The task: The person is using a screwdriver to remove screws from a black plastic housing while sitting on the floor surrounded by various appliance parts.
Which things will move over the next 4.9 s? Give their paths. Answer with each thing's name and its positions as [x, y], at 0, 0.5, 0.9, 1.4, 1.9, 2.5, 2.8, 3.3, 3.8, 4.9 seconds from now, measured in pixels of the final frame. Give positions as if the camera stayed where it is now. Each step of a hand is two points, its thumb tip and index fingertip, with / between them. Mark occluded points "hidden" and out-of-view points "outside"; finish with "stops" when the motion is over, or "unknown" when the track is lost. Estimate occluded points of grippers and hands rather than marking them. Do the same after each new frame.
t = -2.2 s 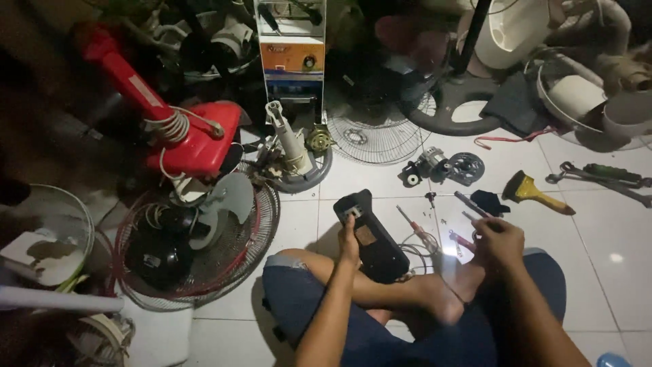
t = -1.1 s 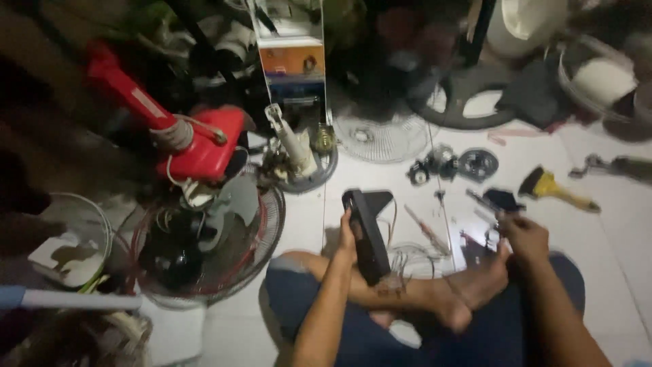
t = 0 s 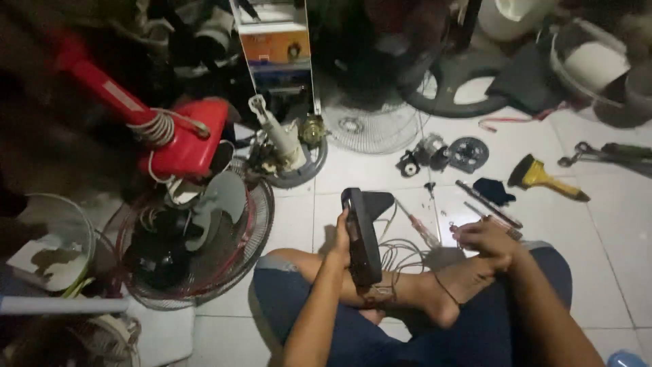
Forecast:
black plastic housing: [363, 234] [368, 236] [381, 241] [384, 242] [387, 236] [391, 247] [381, 232] stops
left hand: [342, 213]/[358, 218] [349, 204]/[349, 209] [372, 218]/[368, 234] [388, 225]/[379, 232] [380, 238]/[363, 202] [385, 239]/[374, 199] [377, 220]/[360, 192] [380, 220]/[358, 193] [379, 222]/[357, 194] [384, 226]/[362, 197]
right hand: [469, 256]/[455, 238] [461, 237]/[461, 234] [471, 218]/[474, 220] [392, 187]/[397, 185] [395, 197]/[399, 195] [398, 205]/[402, 203] [404, 210]/[411, 208] [390, 230]/[398, 228] stops

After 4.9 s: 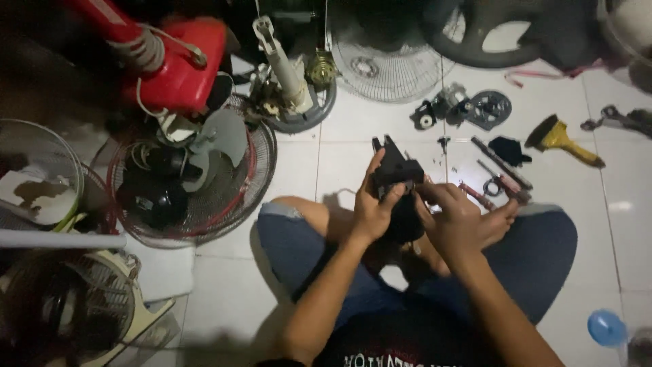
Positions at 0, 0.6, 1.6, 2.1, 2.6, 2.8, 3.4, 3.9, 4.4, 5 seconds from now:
black plastic housing: [399, 192] [403, 197] [400, 200] [400, 193] [396, 173] [397, 170] [394, 160] [393, 162] [393, 165] [394, 173]
left hand: [405, 186]/[382, 151] [408, 191]/[387, 156] [405, 188]/[384, 155] [399, 170]/[383, 144] [399, 144]/[391, 123] [403, 144]/[389, 122] [398, 142]/[384, 124] [398, 148]/[382, 129] [398, 152]/[381, 130] [397, 158]/[382, 138]
right hand: [415, 193]/[417, 188] [423, 203]/[422, 196] [418, 199]/[415, 189] [418, 189]/[421, 180] [440, 177]/[442, 168] [425, 163]/[427, 155] [409, 149]/[411, 144] [409, 154]/[407, 150] [412, 156]/[411, 152] [414, 170]/[415, 163]

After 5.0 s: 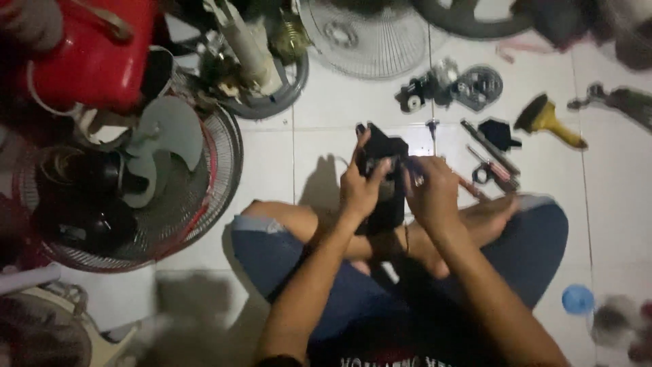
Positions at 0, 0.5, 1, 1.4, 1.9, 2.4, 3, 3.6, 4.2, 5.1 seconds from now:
black plastic housing: [385, 177] [382, 174] [383, 177] [383, 177] [385, 177] [380, 180] [373, 186] [371, 178] [377, 181] [378, 175]
orange-handled screwdriver: [422, 178] [422, 178] [422, 178] [422, 178] [422, 178] [422, 178] [414, 168] [435, 171] [436, 207] [437, 209]
left hand: [390, 160]/[369, 131] [390, 163]/[365, 132] [392, 164]/[367, 134] [393, 163]/[369, 133] [393, 163]/[369, 134] [385, 158]/[361, 129] [373, 158]/[355, 132] [375, 159]/[355, 131] [376, 165]/[358, 136] [382, 170]/[359, 139]
right hand: [406, 169]/[408, 163] [400, 162]/[403, 165] [404, 170]/[408, 168] [404, 166]/[407, 163] [414, 161]/[414, 166] [436, 170]/[439, 165] [439, 195]/[435, 180] [440, 192]/[452, 167] [462, 243]/[471, 224] [475, 270]/[492, 237]

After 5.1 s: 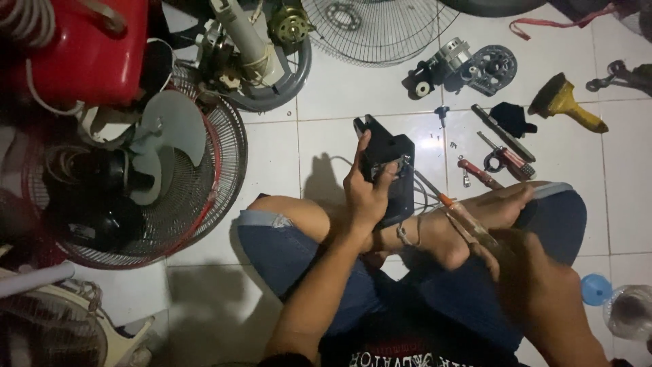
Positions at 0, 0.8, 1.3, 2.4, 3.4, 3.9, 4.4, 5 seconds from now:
orange-handled screwdriver: [451, 206] [458, 207] [463, 203] [460, 201] [463, 200] [462, 201] [468, 201] [468, 201]
right hand: [492, 269]/[511, 234] [502, 245]/[502, 222] [498, 243]/[502, 222] [497, 231]/[497, 221] [494, 241]/[503, 212] [494, 244]/[504, 215] [497, 242]/[505, 211] [504, 230]/[505, 219]

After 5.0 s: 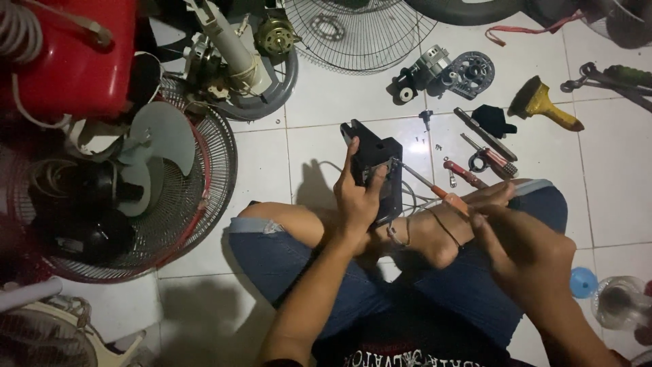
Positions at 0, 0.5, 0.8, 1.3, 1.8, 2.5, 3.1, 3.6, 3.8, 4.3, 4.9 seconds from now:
orange-handled screwdriver: [444, 196] [445, 198] [443, 195] [447, 194] [434, 206] [434, 210] [450, 204] [453, 205] [454, 202] [453, 205] [449, 206]
right hand: [479, 222]/[478, 211] [491, 216]/[465, 212] [476, 245]/[469, 218] [475, 237]/[473, 208] [470, 261]/[465, 218] [468, 225]/[449, 252] [495, 222]/[473, 222] [489, 244]/[484, 212] [488, 245]/[481, 209] [479, 240]/[483, 216] [492, 218]/[468, 223]

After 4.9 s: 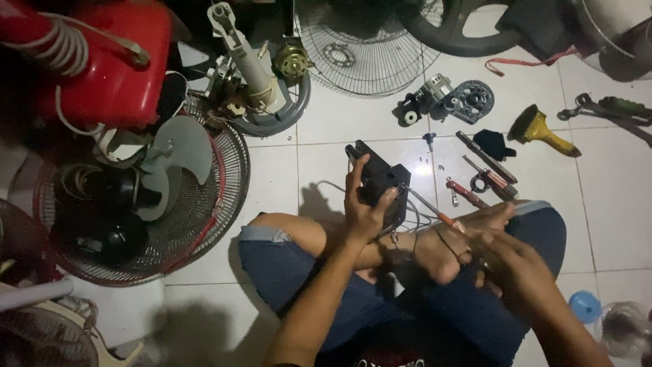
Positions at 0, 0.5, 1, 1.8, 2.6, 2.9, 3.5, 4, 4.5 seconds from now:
right hand: [490, 234]/[467, 239] [482, 261]/[476, 232] [478, 256]/[484, 231] [476, 260]/[478, 230] [473, 262]/[470, 236] [471, 256]/[470, 232] [473, 261]/[472, 231] [469, 255]/[467, 228] [473, 264]/[468, 230]

